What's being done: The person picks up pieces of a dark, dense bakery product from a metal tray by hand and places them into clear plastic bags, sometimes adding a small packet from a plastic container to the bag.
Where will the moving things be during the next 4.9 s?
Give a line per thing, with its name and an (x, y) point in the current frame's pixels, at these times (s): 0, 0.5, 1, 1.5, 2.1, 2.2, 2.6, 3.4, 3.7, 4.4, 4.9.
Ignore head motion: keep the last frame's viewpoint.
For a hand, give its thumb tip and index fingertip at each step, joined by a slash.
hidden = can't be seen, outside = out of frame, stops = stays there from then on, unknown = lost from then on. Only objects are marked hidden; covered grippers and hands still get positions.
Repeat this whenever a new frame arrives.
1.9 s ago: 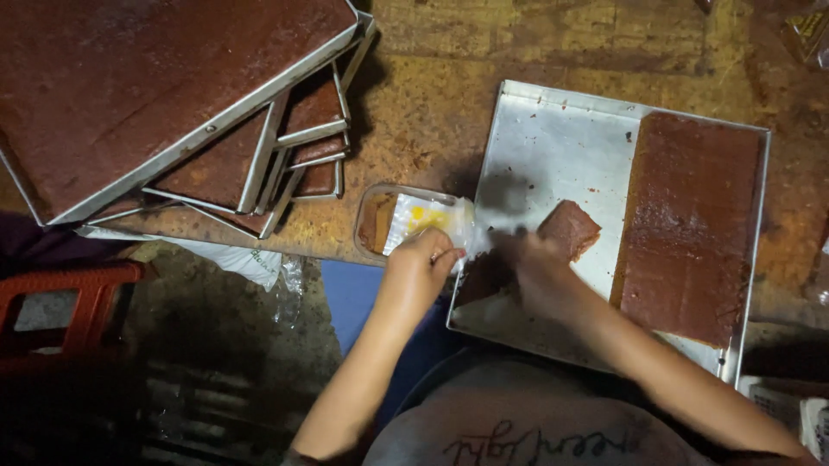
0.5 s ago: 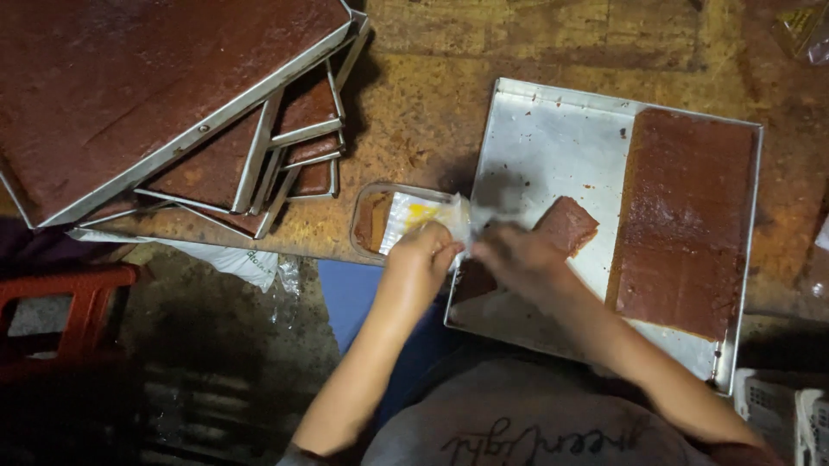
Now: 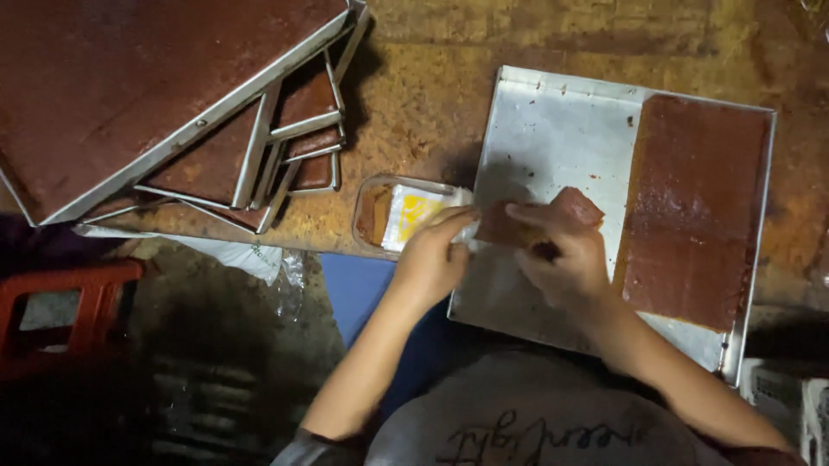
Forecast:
brown cake wedge: (575, 210) (575, 210) (575, 210) (575, 210) (577, 198) (540, 211) (509, 220) hidden hidden hidden hidden
brown cake wedge: hidden (548, 267) (581, 262) (531, 230) hidden hidden hidden hidden hidden hidden hidden
clear plastic bag with yellow print: (460, 217) (553, 224) hidden hidden hidden hidden hidden hidden hidden hidden hidden
clear plastic bag with yellow print: hidden hidden hidden (426, 222) (435, 221) (440, 221) (498, 209) hidden hidden hidden hidden
left hand: (462, 245)/(480, 215) (474, 253)/(485, 241) (441, 234)/(442, 224) (518, 276)/(537, 256) (444, 237)/(449, 227) (451, 241)/(469, 223) (508, 281)/(537, 257) (454, 242)/(470, 210) (541, 308)/(577, 286) (541, 302)/(571, 281) (492, 294)/(513, 286)
right hand: (500, 243)/(506, 228) (546, 229)/(530, 217) (583, 273)/(586, 237) (549, 246)/(534, 226) (572, 217)/(578, 187) (541, 229)/(537, 191) (524, 240)/(527, 212) (511, 230)/(510, 207) (550, 231)/(560, 204) (574, 272)/(558, 274) (716, 290)/(741, 238)

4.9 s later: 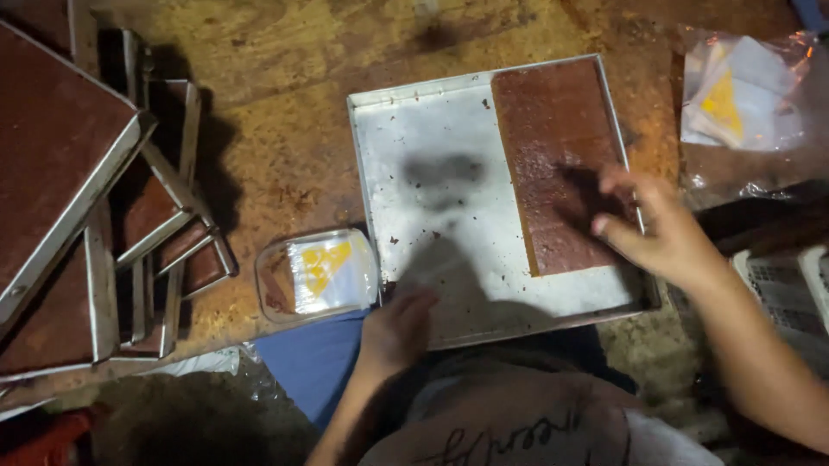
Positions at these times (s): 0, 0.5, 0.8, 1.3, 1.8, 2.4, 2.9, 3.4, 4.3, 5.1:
large brown cake slab: (560, 168) (560, 168) (560, 168) (548, 150) (548, 165) (526, 235) stops
rectangular brown cake strip: hidden (572, 249) (439, 242) (425, 250) stops
brown cake wedge: hidden hidden hidden hidden (477, 126) (431, 166) stops
clear plastic bag with yellow print: hidden hidden hidden hidden (329, 272) (335, 272) (338, 267) (397, 214) hidden hidden
left hand: (421, 314)/(436, 301) (415, 316)/(426, 312) (416, 319)/(427, 314) (426, 325)/(433, 320) (425, 326)/(430, 313) (365, 288)/(355, 284) (350, 272)/(353, 254) (376, 284)/(368, 263) (366, 262)/(364, 220) (348, 275)/(350, 251)
right hand: (607, 234)/(609, 180) (592, 282)/(594, 244) (471, 279)/(463, 235) (528, 89)/(568, 65) (507, 122)/(526, 104) (469, 211)/(444, 199) (424, 240)/(417, 210) (411, 211)/(384, 202) (396, 262)/(382, 241) (402, 228)/(385, 205)

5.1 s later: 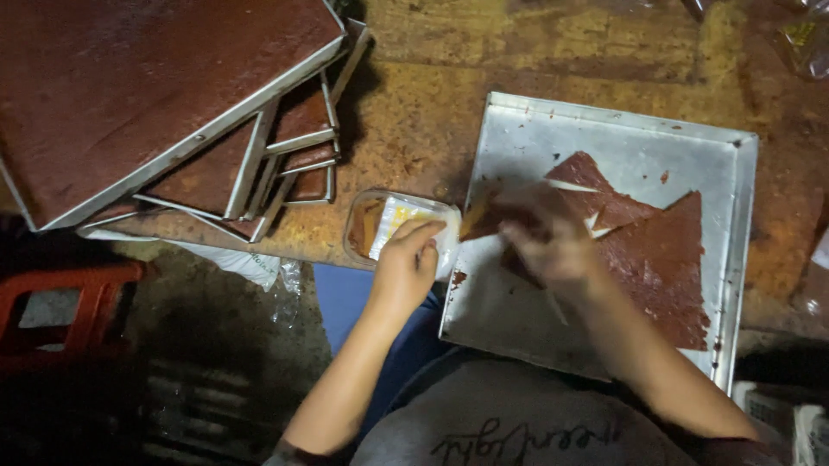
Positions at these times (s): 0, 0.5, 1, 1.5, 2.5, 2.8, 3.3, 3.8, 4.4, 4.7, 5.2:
rectangular brown cake strip: (522, 249) (522, 249) (522, 249) (522, 249) (522, 249) (522, 249) (521, 251) (520, 253) (519, 230) (480, 230) hidden
brown cake wedge: (578, 172) (547, 188) (528, 197) (490, 214) hidden hidden hidden hidden hidden hidden hidden
brown cake wedge: (624, 211) (624, 211) (624, 211) (624, 211) (624, 211) (617, 204) (480, 226) hidden hidden hidden hidden
clear plastic bag with yellow print: hidden (412, 228) (416, 230) (484, 206) hidden hidden hidden hidden hidden hidden hidden
clear plastic bag with yellow print: hidden hidden hidden hidden hidden hidden hidden (421, 228) (421, 228) (479, 217) (516, 32)
left hand: (433, 243)/(445, 222) (447, 255)/(457, 236) (440, 250)/(446, 237) (512, 266)/(532, 228) (501, 259)/(510, 243) (441, 254)/(431, 258) (459, 232)/(476, 199) (442, 255)/(439, 250) (448, 248)/(462, 218) (518, 276)/(535, 262) (438, 253)/(438, 250)
right hand: (504, 222)/(497, 195) (567, 193)/(555, 163) (553, 196)/(560, 177) (529, 259)/(517, 249) (541, 244)/(531, 235) (591, 218)/(640, 189) (524, 233)/(533, 206) (523, 271)/(518, 238) (542, 248)/(544, 234) (518, 280)/(511, 276) (508, 225)/(514, 193)

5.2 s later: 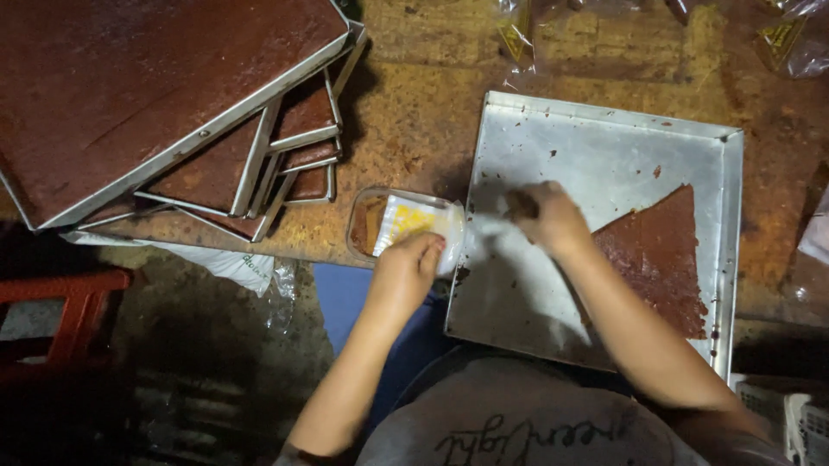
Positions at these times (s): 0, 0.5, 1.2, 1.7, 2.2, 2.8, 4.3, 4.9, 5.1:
clear plastic bag with yellow print: (425, 230) (471, 205) hidden hidden hidden hidden hidden hidden hidden
clear plastic bag with yellow print: hidden hidden hidden hidden hidden (413, 227) (426, 225) (439, 187) (470, 204)
left hand: (442, 249)/(442, 246) (507, 265)/(511, 230) (451, 243)/(456, 239) (506, 276)/(532, 255) (444, 244)/(448, 239) (502, 276)/(527, 245) (450, 264)/(447, 254) (471, 240)/(487, 213) (483, 252)/(500, 234)
right hand: (509, 221)/(515, 190) (501, 241)/(511, 209) (605, 194)/(605, 182) (522, 246)/(519, 219) (655, 217)/(665, 222) (519, 236)/(512, 220) (492, 216)/(489, 185) (485, 256)/(480, 233) (512, 236)/(513, 212)

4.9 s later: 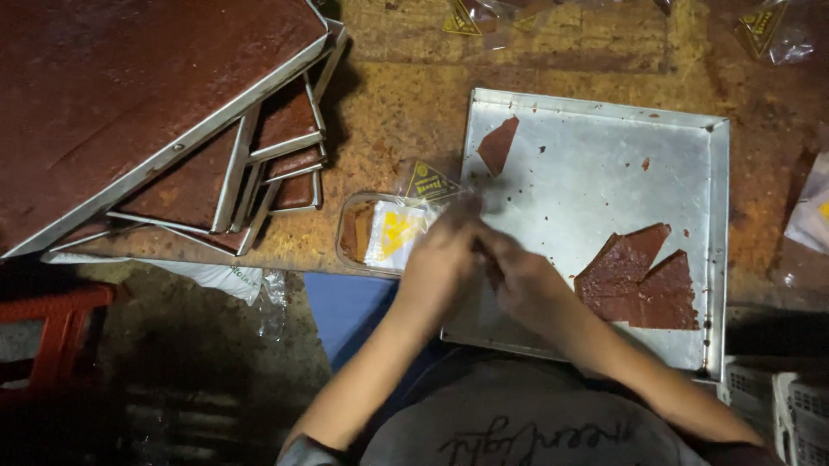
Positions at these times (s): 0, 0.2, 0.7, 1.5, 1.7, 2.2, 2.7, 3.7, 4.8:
brown cake wedge: (497, 145) (497, 145) (515, 129) hidden hidden hidden hidden hidden hidden
clear plastic bag with yellow print: (434, 192) (466, 207) hidden hidden hidden hidden hidden hidden hidden
clear plastic bag with yellow print: hidden hidden hidden hidden hidden hidden (411, 230) (431, 225) (471, 245)
left hand: (468, 244)/(483, 215) (481, 255)/(498, 236) (431, 259)/(438, 250) (432, 254)/(430, 257) (424, 249)/(433, 242) (443, 256)/(458, 221) (453, 249)/(449, 243) (407, 226)/(407, 219) (461, 257)/(458, 246)
right hand: (483, 259)/(476, 236) (509, 236)/(508, 212) (519, 138)/(504, 129) (598, 291)/(567, 238) (606, 319)/(599, 294) (548, 255)/(550, 242) (573, 221)/(567, 194) (539, 254)/(540, 242) (498, 232)/(495, 229)

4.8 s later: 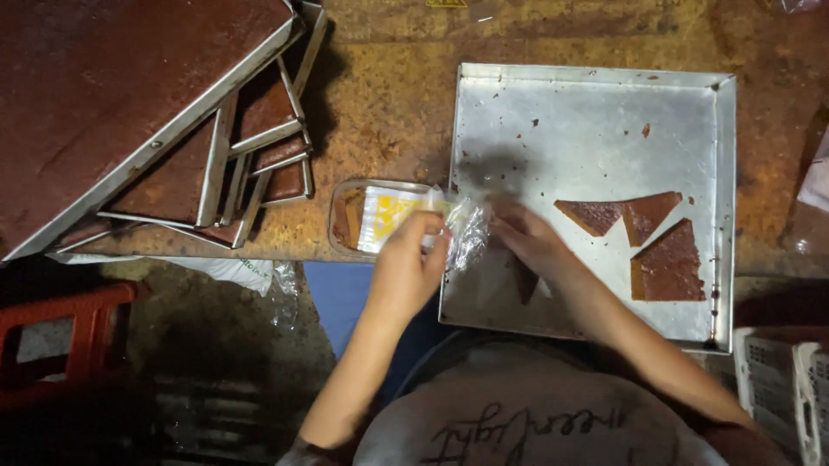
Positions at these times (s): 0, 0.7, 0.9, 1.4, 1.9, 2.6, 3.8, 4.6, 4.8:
brown cake wedge: (525, 278) (575, 271) (619, 250) (590, 293) (571, 252) hidden hidden hidden hidden
brown cake wedge: (591, 215) (591, 215) (591, 215) (591, 215) (591, 215) (583, 235) (520, 254) hidden hidden
clear plastic bag with yellow print: (460, 227) (496, 230) (490, 226) (486, 225) (522, 239) hidden hidden hidden hidden
clear plastic bag with yellow print: hidden hidden hidden hidden hidden (493, 209) hidden (517, 232) (520, 242)
left hand: (448, 240)/(444, 229) (509, 259)/(516, 254) (513, 275)/(514, 274) (498, 265)/(500, 258) (560, 298)/(588, 280) (505, 265)/(504, 255) (502, 265)/(521, 235) (533, 277)/(522, 261) (494, 254)/(494, 250)
right hand: (488, 212)/(486, 209) (561, 279)/(567, 253) (602, 271)/(607, 259) (574, 298)/(587, 276) (572, 273)/(570, 240) (586, 241)/(595, 213) (531, 270)/(518, 248) (556, 259)/(558, 221) (567, 258)/(561, 264)

